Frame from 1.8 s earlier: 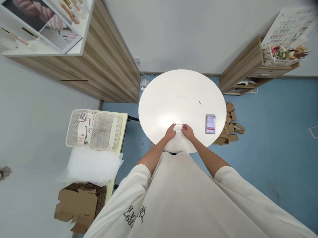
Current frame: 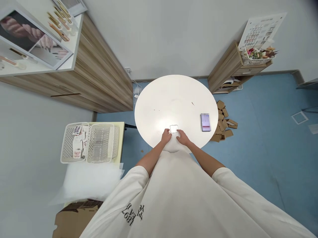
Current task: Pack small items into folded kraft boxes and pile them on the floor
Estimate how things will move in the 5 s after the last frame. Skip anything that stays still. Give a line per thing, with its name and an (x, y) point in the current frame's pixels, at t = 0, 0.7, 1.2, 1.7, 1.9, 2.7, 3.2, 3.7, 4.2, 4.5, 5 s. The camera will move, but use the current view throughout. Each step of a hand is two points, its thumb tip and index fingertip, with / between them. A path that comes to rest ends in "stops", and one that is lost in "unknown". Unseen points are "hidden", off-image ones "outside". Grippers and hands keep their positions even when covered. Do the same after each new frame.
left hand: (171, 135)/(170, 130) (171, 128)/(170, 126) (171, 127)/(171, 126) (171, 126)/(172, 125) (171, 126)/(172, 125) (171, 129)/(171, 125) (170, 135)/(169, 129) (171, 136)/(170, 131) (165, 142)/(164, 137) (158, 146)/(158, 142) (116, 146)/(116, 142)
right hand: (178, 137)/(177, 130) (179, 128)/(177, 128) (179, 127)/(177, 128) (179, 128)/(177, 128) (180, 129)/(177, 128) (180, 130)/(177, 128) (182, 131)/(181, 125) (179, 135)/(175, 131) (183, 140)/(180, 136) (182, 141)/(179, 137) (150, 142)/(147, 140)

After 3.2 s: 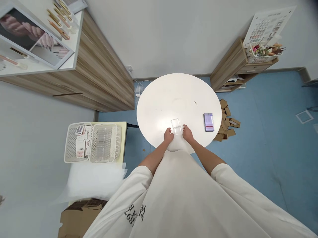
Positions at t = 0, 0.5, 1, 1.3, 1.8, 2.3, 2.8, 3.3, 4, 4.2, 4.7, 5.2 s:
card of pink press-on nails: hidden hidden hidden hidden hidden hidden hidden hidden (88, 137) (106, 130) (154, 128) (178, 132)
left hand: (172, 135)/(171, 129) (174, 136)/(173, 131) (167, 142)/(167, 137) (161, 147)/(160, 142) (119, 146)/(118, 142) (77, 155)/(76, 150) (80, 145)/(79, 143) (81, 141)/(74, 139) (87, 142)/(84, 137) (103, 137)/(104, 133) (150, 130)/(150, 130) (169, 136)/(168, 132)
right hand: (185, 131)/(184, 125) (181, 135)/(178, 131) (186, 140)/(182, 136) (185, 141)/(182, 137) (153, 142)/(150, 140) (107, 150)/(105, 149) (101, 149)/(100, 148) (100, 147)/(98, 146) (94, 143)/(94, 137) (106, 135)/(108, 131) (155, 130)/(157, 128) (180, 133)/(182, 132)

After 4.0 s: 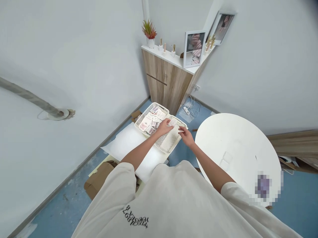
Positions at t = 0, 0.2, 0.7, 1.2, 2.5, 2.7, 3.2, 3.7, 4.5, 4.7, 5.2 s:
card of pink press-on nails: (172, 123) (191, 129) (225, 155) (240, 173) (236, 166) (236, 166) (236, 166) (236, 166) (232, 165) (232, 165) (229, 164)
left hand: (173, 127)/(171, 122) (191, 134)/(190, 130) (223, 154)/(220, 153) (226, 170)/(225, 165) (228, 163)/(224, 157) (228, 159)/(225, 154) (229, 159)/(226, 152) (229, 163)/(230, 158) (228, 175)/(230, 170) (228, 176)/(230, 171) (225, 175)/(228, 170)
right hand: (180, 132)/(179, 127) (193, 134)/(191, 130) (230, 158)/(228, 157) (244, 177)/(243, 176) (237, 169)/(234, 166) (239, 165)/(236, 162) (241, 162)/(236, 159) (246, 165)/(239, 162) (232, 177)/(230, 168) (231, 178)/(229, 168) (229, 178)/(228, 168)

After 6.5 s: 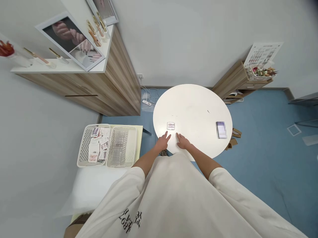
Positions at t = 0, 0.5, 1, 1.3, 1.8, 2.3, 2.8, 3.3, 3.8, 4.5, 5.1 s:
white foam wrapping sheet: (99, 187) (99, 187) (99, 187) (99, 187) (99, 187) (99, 187) (101, 188) (99, 193) (113, 193) (161, 166) (186, 149)
left hand: (166, 144)/(171, 135) (175, 162)/(176, 151) (168, 185)/(168, 173) (151, 193)/(150, 181) (133, 200)/(134, 189) (131, 199)/(132, 187) (126, 200)/(129, 192) (129, 204)/(130, 191) (140, 207)/(143, 200) (169, 171)/(170, 163) (182, 154)/(179, 148)
right hand: (178, 144)/(177, 133) (192, 159)/(190, 150) (187, 174)/(185, 169) (170, 181)/(167, 175) (142, 196)/(140, 191) (140, 196)/(138, 190) (138, 196)/(136, 191) (132, 192)/(135, 183) (147, 184)/(147, 174) (186, 154)/(183, 149) (203, 139)/(202, 135)

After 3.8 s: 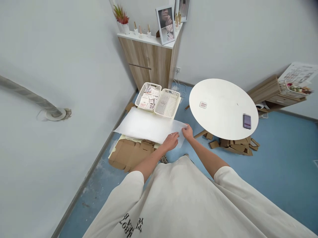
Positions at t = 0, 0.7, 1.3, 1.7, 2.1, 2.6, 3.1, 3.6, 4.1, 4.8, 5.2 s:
clear plastic hinged case: (203, 105) (203, 105) (203, 105) (203, 105) (203, 105) (203, 105) (203, 105) (203, 105) (204, 104) (209, 105) (221, 112)
card of pink press-on nails: (203, 105) (203, 105) (203, 105) (203, 105) (203, 105) (203, 105) (203, 105) (203, 105) hidden hidden (221, 113)
white foam wrapping sheet: (157, 128) (192, 126) (211, 125) (211, 123) (210, 114) (213, 106) (218, 109) stops
left hand: (177, 141)/(180, 137) (200, 129)/(201, 125) (210, 125)/(207, 121) (208, 122)/(207, 118) (215, 113)/(220, 105) (219, 110)/(222, 107) (217, 118)/(220, 115) (215, 120)/(217, 118) (207, 108)/(209, 105) (209, 107)/(211, 104) (220, 114)/(222, 111)
right hand: (184, 129)/(184, 125) (217, 121)/(214, 119) (230, 120)/(228, 119) (226, 121)/(223, 119) (223, 121)/(220, 119) (225, 120)/(223, 119) (227, 122)/(226, 118) (224, 121)/(222, 119) (225, 120)/(222, 118) (225, 123)/(222, 120) (227, 125)/(224, 122)

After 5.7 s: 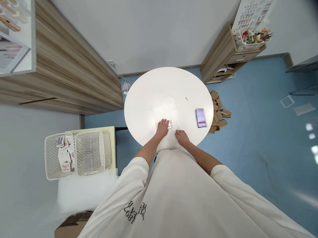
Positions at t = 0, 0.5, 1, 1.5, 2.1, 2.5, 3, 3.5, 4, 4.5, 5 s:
clear plastic hinged case: (168, 124) (168, 124) (168, 124) (168, 124) (171, 125) (169, 133) hidden hidden hidden hidden hidden
left hand: (167, 129)/(169, 123) (167, 139)/(166, 131) (163, 129)/(164, 130) (166, 133)/(171, 129) (165, 130)/(169, 123) (167, 140)/(167, 132) (167, 140)/(166, 137) (164, 130)/(166, 126) (164, 137)/(166, 127) (164, 139)/(165, 131) (165, 135)/(167, 132)
right hand: (179, 138)/(175, 136) (177, 134)/(175, 133) (175, 134)/(175, 129) (176, 123)/(177, 125) (177, 128)/(174, 124) (174, 137)/(170, 134) (171, 139)/(171, 138) (171, 128)/(170, 127) (170, 130)/(169, 124) (170, 138)/(168, 131) (171, 133)/(168, 129)

